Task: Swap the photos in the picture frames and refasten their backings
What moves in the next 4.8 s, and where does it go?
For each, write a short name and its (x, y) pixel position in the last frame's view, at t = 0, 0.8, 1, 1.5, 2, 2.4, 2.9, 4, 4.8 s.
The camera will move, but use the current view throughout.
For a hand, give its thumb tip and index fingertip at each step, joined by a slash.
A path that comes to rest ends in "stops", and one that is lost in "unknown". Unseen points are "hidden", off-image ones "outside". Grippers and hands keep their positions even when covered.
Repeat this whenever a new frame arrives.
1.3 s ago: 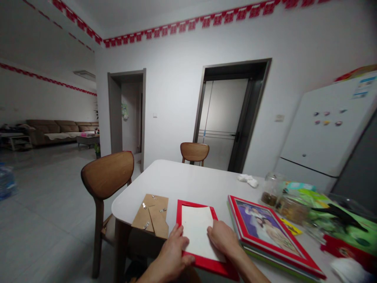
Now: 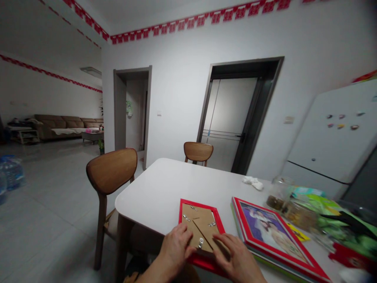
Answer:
red picture frame with couple photo: (201, 232) (201, 232) (201, 232) (201, 232) (201, 232) (201, 232) (201, 232) (206, 210) (279, 223)
left hand: (194, 248)/(193, 238) (193, 263)/(192, 244) (192, 260)/(191, 239) (190, 255)/(189, 238) (192, 262)/(187, 243) (189, 264)/(188, 240) (189, 270)/(187, 244) (207, 217)/(202, 210) (264, 233)/(253, 221)
right hand: (215, 249)/(211, 237) (206, 249)/(201, 241) (198, 250)/(191, 246) (201, 263)/(191, 247) (208, 225)/(207, 230) (190, 223)/(185, 220) (187, 215)/(184, 215) (227, 225)/(219, 225) (304, 234)/(294, 223)

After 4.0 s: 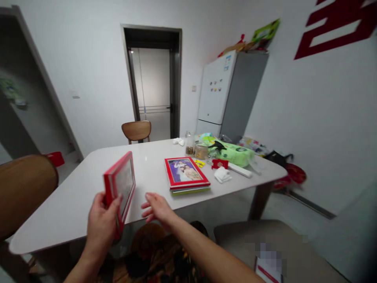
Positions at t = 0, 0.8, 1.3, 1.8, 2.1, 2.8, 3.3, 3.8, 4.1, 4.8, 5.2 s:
red picture frame with couple photo: (121, 191) (184, 168) (174, 170) (136, 166) (134, 167) (115, 166) (115, 166) (129, 168) (122, 191) (135, 217) (137, 216)
stack of frames topped by purple wedding photo: (186, 173) (186, 173) (177, 187) (138, 181) (136, 182) (130, 172) stops
left hand: (122, 197)/(119, 193) (176, 180)/(171, 174) (164, 192)/(161, 179) (124, 188)/(124, 176) (122, 190)/(122, 179) (124, 164)/(117, 144) (104, 155)/(119, 178) unknown
right hand: (148, 191)/(146, 193) (197, 166)/(193, 162) (190, 173)/(185, 172) unknown

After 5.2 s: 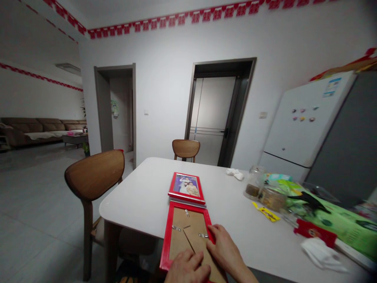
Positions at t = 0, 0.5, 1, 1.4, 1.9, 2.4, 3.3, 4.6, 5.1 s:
brown cardboard frame backing: (190, 237) (187, 236) (187, 236) (187, 236) (187, 236) (187, 236) (186, 235) (166, 231) (155, 224)
white paper sheet: hidden hidden hidden hidden hidden hidden hidden (187, 231) (174, 233)
left hand: (204, 279)/(208, 264) outside/(180, 258) outside/(181, 257) outside/(182, 245) outside/(184, 239) outside/(184, 246) (185, 273)/(179, 238) (154, 230)/(156, 221) (143, 219)/(146, 212)
right hand: (212, 240)/(207, 227) (208, 233)/(204, 234) (198, 263)/(188, 258) (187, 252)/(181, 247) (177, 223)/(176, 227) (189, 215)/(188, 214) (194, 237)/(189, 225) (188, 241)/(184, 246) (190, 246)/(187, 241)

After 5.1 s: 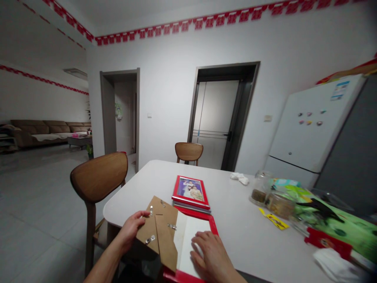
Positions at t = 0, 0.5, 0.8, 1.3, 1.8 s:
brown cardboard frame backing: (160, 228) (163, 230) (149, 216) (140, 217) (140, 217)
white paper sheet: (179, 237) (180, 239) (170, 237) (173, 237) (182, 239)
left hand: (147, 222)/(150, 215) (149, 226)/(151, 219) (139, 215)/(141, 210) (147, 248)/(161, 222) (178, 252)/(185, 237)
right hand: (195, 252)/(192, 246) (185, 255)/(184, 252) (189, 246)/(187, 251) (197, 244)/(190, 236) (216, 237)/(213, 232)

